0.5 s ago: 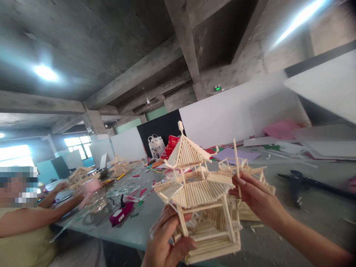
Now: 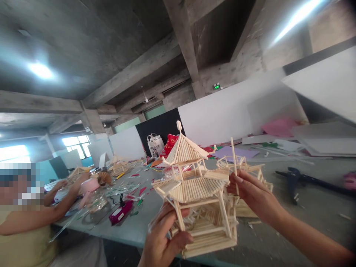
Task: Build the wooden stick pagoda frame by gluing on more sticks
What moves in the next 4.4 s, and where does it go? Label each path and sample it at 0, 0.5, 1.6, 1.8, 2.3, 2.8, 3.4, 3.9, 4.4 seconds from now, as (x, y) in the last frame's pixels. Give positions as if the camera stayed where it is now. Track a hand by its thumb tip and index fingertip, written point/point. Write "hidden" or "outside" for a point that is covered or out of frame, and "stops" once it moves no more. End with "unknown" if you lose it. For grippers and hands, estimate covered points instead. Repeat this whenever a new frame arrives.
roofed wooden stick pagoda: (195, 193) (195, 196) (191, 194) (190, 193) (189, 195) (186, 195) (185, 194) (186, 192) (186, 185)
thin wooden stick: (235, 163) (235, 163) (235, 164) (235, 165) (232, 165) (232, 164) (223, 168) (221, 164) (220, 156)
left hand: (192, 240)/(187, 214) (196, 246)/(190, 219) (186, 235)/(185, 216) (184, 232)/(184, 216) (178, 234)/(179, 218) (173, 235)/(173, 216) (162, 230)/(164, 213) (163, 223)/(166, 208) (160, 216)/(164, 201)
right hand: (237, 176)/(234, 183) (237, 179)/(234, 180) (235, 180)/(232, 186) (235, 181)/(232, 186) (234, 185)/(230, 190) (234, 184)/(225, 187) (227, 184)/(225, 194) (226, 181)/(225, 192) (224, 174)/(226, 186)

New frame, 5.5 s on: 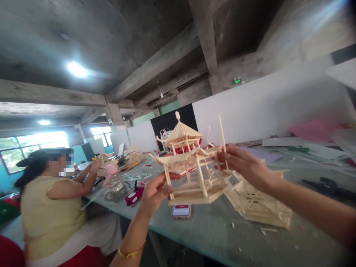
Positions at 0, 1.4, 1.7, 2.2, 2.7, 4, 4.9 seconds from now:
roofed wooden stick pagoda: (188, 163) (213, 151) (213, 152) (213, 155) (213, 142) stops
thin wooden stick: (223, 139) (227, 139) (227, 142) (243, 136) (276, 166) (264, 169) (262, 168)
left hand: (172, 186)/(176, 175) (209, 163)/(208, 163) (209, 165)/(207, 167) (209, 169)/(207, 169) (212, 151)/(214, 148) (226, 152)/(232, 153) (236, 154)/(243, 155)
right hand: (221, 151)/(219, 157) (227, 144)/(227, 145) (227, 146)/(230, 148) (242, 140)/(245, 143) (278, 172)/(284, 178) (263, 172)/(270, 181) (262, 171)/(270, 181)

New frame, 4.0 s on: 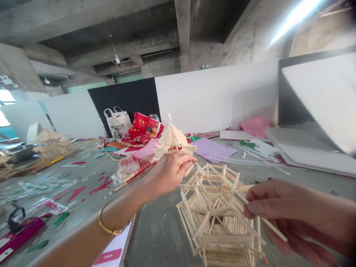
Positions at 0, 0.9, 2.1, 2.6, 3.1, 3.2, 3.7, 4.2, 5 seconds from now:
left hand: (192, 163)/(198, 162) (204, 163)/(212, 163) (205, 163)/(212, 162) (207, 165)/(214, 166) (202, 160)/(206, 158) (203, 161)/(207, 159) (205, 163)/(209, 161) (219, 174)/(228, 172) (230, 185)/(238, 187)
right hand: (246, 208)/(254, 225) (244, 205)/(254, 224) (243, 204)/(251, 220) (244, 203)/(244, 215) (243, 207)/(244, 219) (243, 207)/(246, 220) (243, 209)/(249, 222) (243, 208)/(243, 217) (239, 197)/(239, 210)

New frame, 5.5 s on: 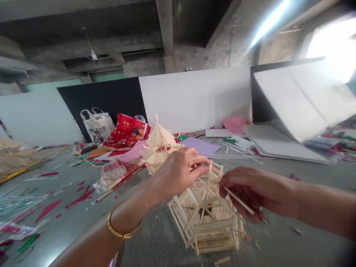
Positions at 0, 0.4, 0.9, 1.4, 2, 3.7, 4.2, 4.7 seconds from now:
thin wooden stick: (227, 191) (228, 191) (245, 200) outside outside outside (250, 262) (258, 265)
dark blue long-handled cutters: hidden hidden hidden (273, 196) (273, 196) (339, 264) outside outside
left hand: (207, 168)/(212, 165) (169, 168)/(174, 164) (138, 190)/(147, 178) outside outside outside outside outside
right hand: (221, 184)/(223, 199) (220, 183)/(224, 199) (232, 186)/(239, 205) outside outside outside unknown

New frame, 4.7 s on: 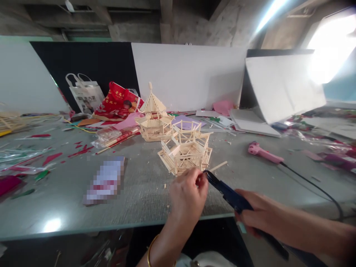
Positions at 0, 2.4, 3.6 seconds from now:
thin wooden stick: (209, 171) hidden (141, 149)
dark blue long-handled cutters: (235, 200) (222, 157) (219, 137)
left hand: (203, 176)/(202, 181) (208, 164)/(208, 166) (145, 147)/(145, 149)
right hand: (242, 216)/(238, 218) (214, 161)/(233, 166) (201, 129)/(197, 136)

